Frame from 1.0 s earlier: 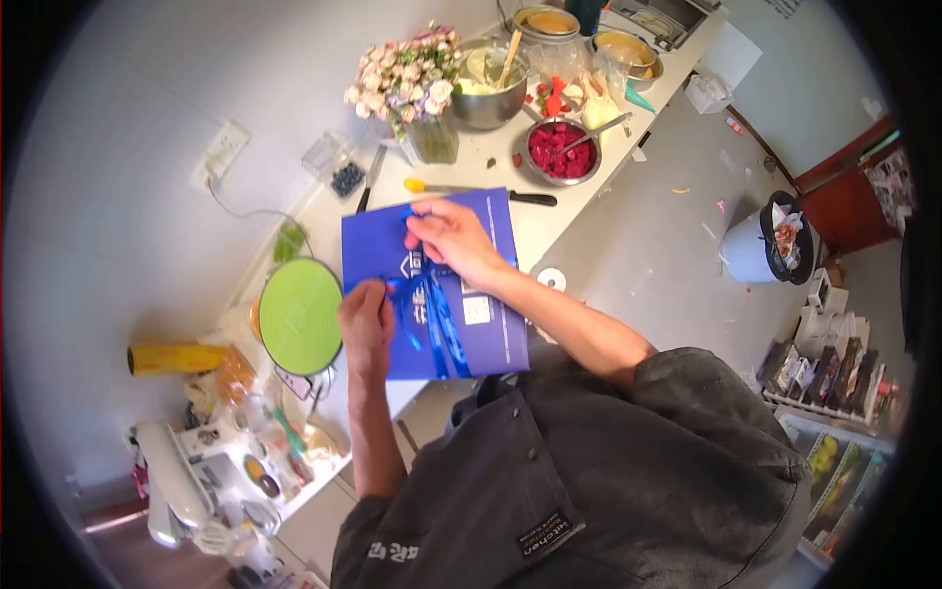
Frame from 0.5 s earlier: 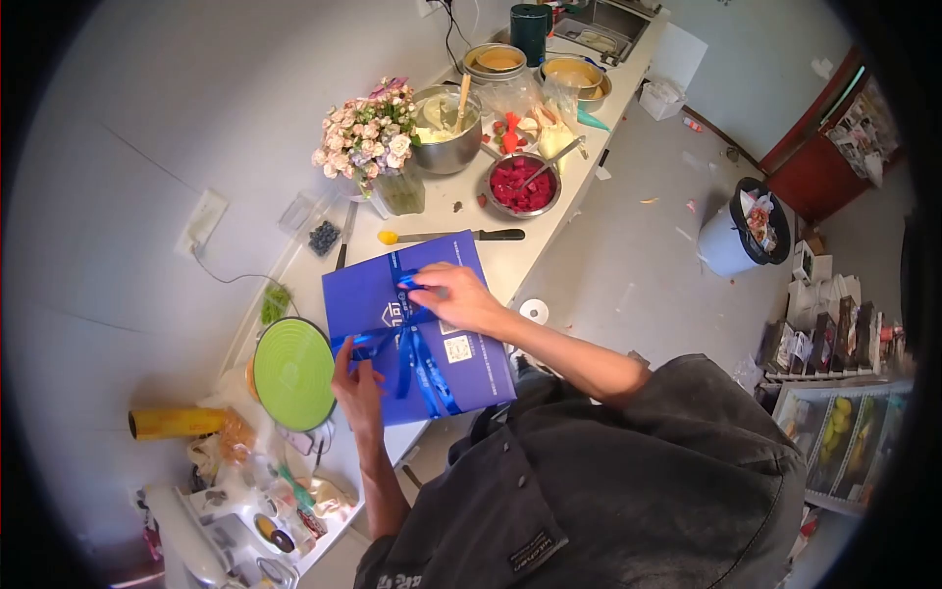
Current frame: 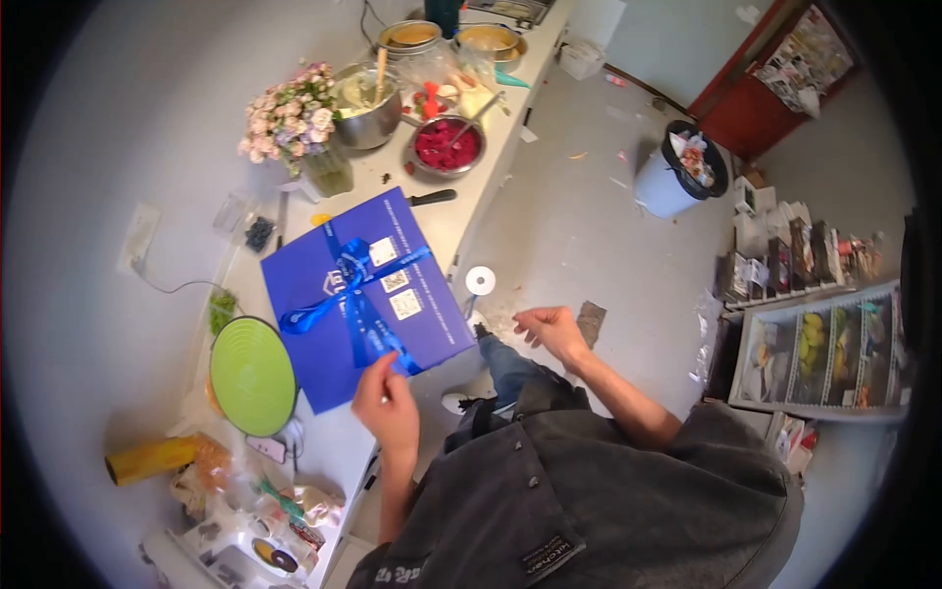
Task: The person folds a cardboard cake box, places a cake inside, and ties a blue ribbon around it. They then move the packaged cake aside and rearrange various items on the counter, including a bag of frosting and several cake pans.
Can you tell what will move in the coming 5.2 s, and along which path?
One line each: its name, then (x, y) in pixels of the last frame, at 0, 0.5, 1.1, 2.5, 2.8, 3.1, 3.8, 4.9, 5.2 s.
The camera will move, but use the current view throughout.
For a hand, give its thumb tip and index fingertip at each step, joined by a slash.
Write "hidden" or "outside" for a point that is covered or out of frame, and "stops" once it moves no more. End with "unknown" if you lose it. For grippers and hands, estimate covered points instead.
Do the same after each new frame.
clear piping bags of cream frosting: (474, 91) (474, 91) (474, 91) (462, 98) (451, 90) (448, 95) (419, 133) (413, 144) (413, 144)
white tray with strawberries: (428, 102) (428, 102) (428, 102) (428, 102) (399, 91) (394, 82) stops
red piping bag: (430, 100) (430, 100) (430, 100) (430, 100) (406, 96) (394, 92) (386, 97) stops
teal piping bag: (509, 80) (509, 80) (509, 80) (509, 80) (495, 94) (491, 94) hidden (466, 115) (467, 111)
left hand: (387, 372)/(389, 357) (578, 312)/(583, 299) (606, 203)/(603, 196) (453, 106)/(443, 118) (435, 93)/(422, 101) (423, 91)/(407, 96) (460, 108)/(442, 104) (472, 106)/(470, 100) (473, 100)/(472, 96)
right hand: (519, 314)/(515, 324) (573, 297)/(565, 299) (656, 197)/(649, 199) (470, 78)/(461, 64) (465, 78)/(457, 60) (458, 79)/(450, 73) (423, 110)/(416, 111) (444, 68)/(431, 63) (507, 79)/(497, 79)

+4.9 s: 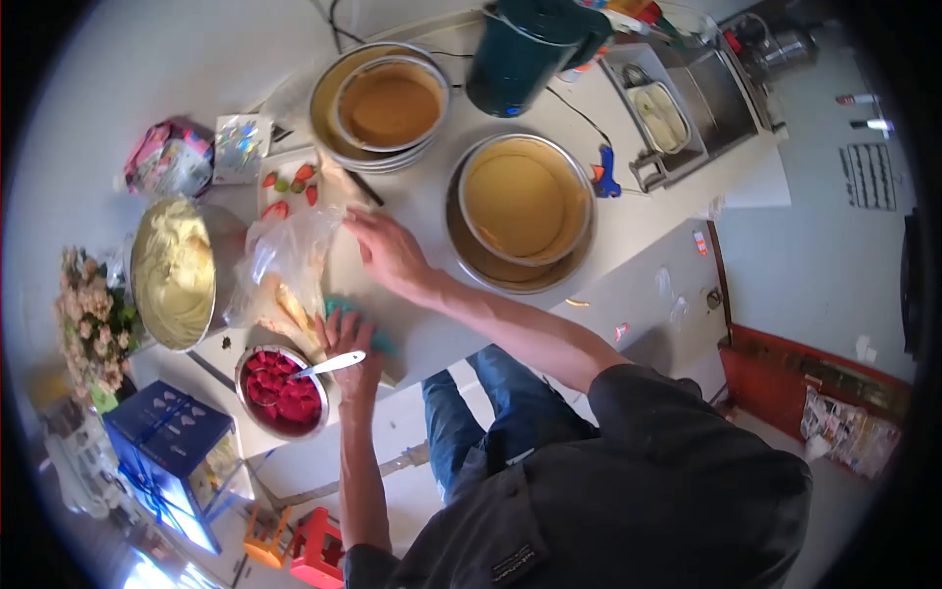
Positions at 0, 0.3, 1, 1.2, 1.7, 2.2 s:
two nested cake pans with yellow sponge: (521, 211) (521, 211) (518, 207) (515, 210) (650, 274) (628, 238)
left hand: (365, 342)/(369, 329) (369, 340)/(374, 328) (403, 452)/(406, 435) (404, 464)/(406, 450) (448, 478)/(444, 467) (496, 417)/(493, 404)
right hand: (368, 243)/(348, 220) (457, 336)/(449, 315) (571, 242)/(569, 241) (571, 257)/(564, 260) (671, 321)/(664, 319) (651, 284)/(643, 286)

